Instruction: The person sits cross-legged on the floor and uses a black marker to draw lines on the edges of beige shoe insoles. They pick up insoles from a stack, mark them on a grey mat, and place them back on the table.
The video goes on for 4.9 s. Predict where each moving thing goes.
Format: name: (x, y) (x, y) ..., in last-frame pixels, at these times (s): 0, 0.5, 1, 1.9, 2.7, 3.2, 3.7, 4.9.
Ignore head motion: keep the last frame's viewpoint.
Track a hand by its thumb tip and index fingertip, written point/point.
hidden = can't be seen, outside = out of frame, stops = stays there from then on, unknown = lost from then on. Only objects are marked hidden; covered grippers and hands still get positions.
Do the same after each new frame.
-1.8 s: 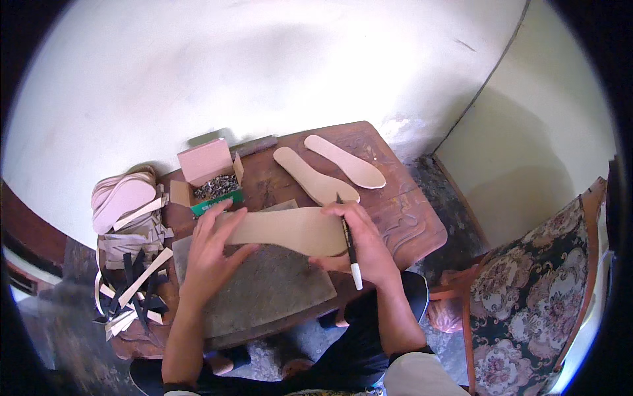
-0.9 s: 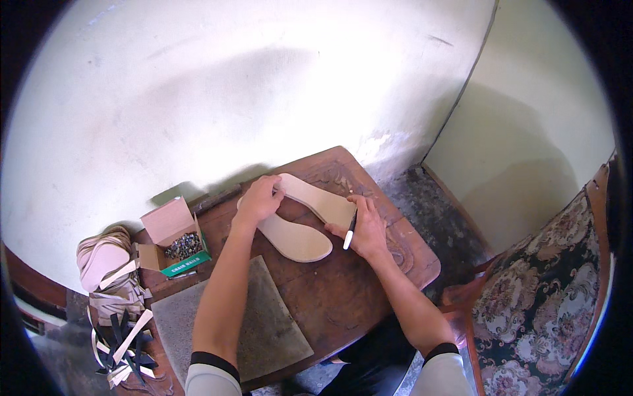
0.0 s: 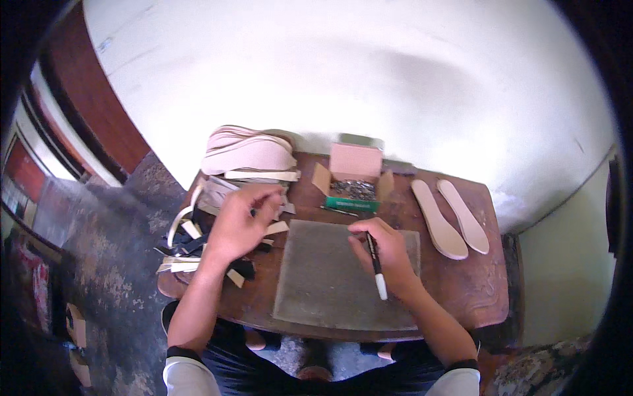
black marker with white cap: (376, 264) (310, 181) (307, 179) (421, 283) (389, 300) stops
beige shoe insole: (247, 157) (248, 161) (244, 161) (344, 300) stops
left hand: (276, 201)/(276, 192) (217, 176)/(208, 163) (207, 170)/(201, 163) (328, 311)/(336, 292) (333, 317)/(341, 299) stops
right hand: (353, 239)/(354, 229) (300, 171)/(301, 156) (293, 170)/(297, 153) (395, 275)/(397, 259) (363, 289)/(366, 281) (356, 292)/(366, 287) stops

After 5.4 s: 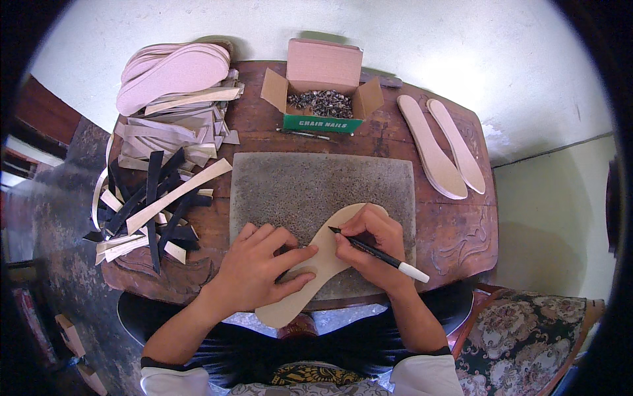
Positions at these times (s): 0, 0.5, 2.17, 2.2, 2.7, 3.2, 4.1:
black marker with white cap: (379, 254) (379, 254) (384, 247) (384, 247) (384, 247) (383, 247) (397, 241)
right hand: (337, 239)/(350, 233) (337, 238)/(350, 233) (343, 231)/(355, 227) (343, 231)/(355, 227) (343, 231)/(355, 227) (345, 231)/(354, 228) (355, 224)/(366, 221)

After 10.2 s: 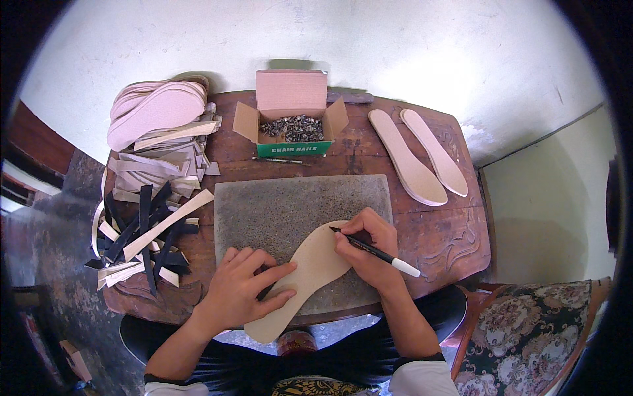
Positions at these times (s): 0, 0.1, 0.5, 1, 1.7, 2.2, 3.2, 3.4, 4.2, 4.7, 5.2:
black marker with white cap: (375, 251) (375, 252) (375, 251) (375, 251) (388, 244) (380, 271) (374, 268) stops
beige shoe insole: (303, 277) (303, 277) (303, 277) (303, 277) (302, 277) (288, 239) hidden hidden (290, 239) stops
right hand: (338, 236)/(350, 235) (338, 236)/(349, 234) (339, 235)/(348, 234) (338, 236)/(349, 234) (346, 232)/(356, 228) (341, 260)/(348, 252) (333, 262)/(344, 256) stops

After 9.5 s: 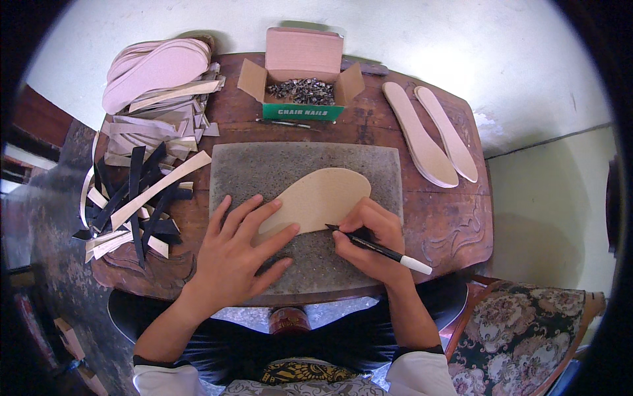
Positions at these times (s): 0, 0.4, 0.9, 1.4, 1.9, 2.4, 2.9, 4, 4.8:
black marker with white cap: (379, 247) (381, 246) (391, 252) (388, 242) (388, 243) (387, 243) (385, 244) (386, 242) (396, 238)
beige shoe insole: (293, 209) (292, 208) (277, 205) stops
left hand: (283, 264)/(292, 232) (279, 260)/(293, 231) (244, 246)/(268, 224) (247, 247)/(269, 224) (247, 247)/(270, 224) (244, 245)/(270, 225) (247, 246)/(270, 224) stops
right hand: (337, 237)/(349, 232) (339, 234)/(351, 228) (349, 234)/(356, 225) (343, 231)/(355, 224) (344, 233)/(354, 226) (343, 233)/(354, 227) (343, 234)/(352, 227) (343, 234)/(352, 226) (351, 228)/(363, 222)

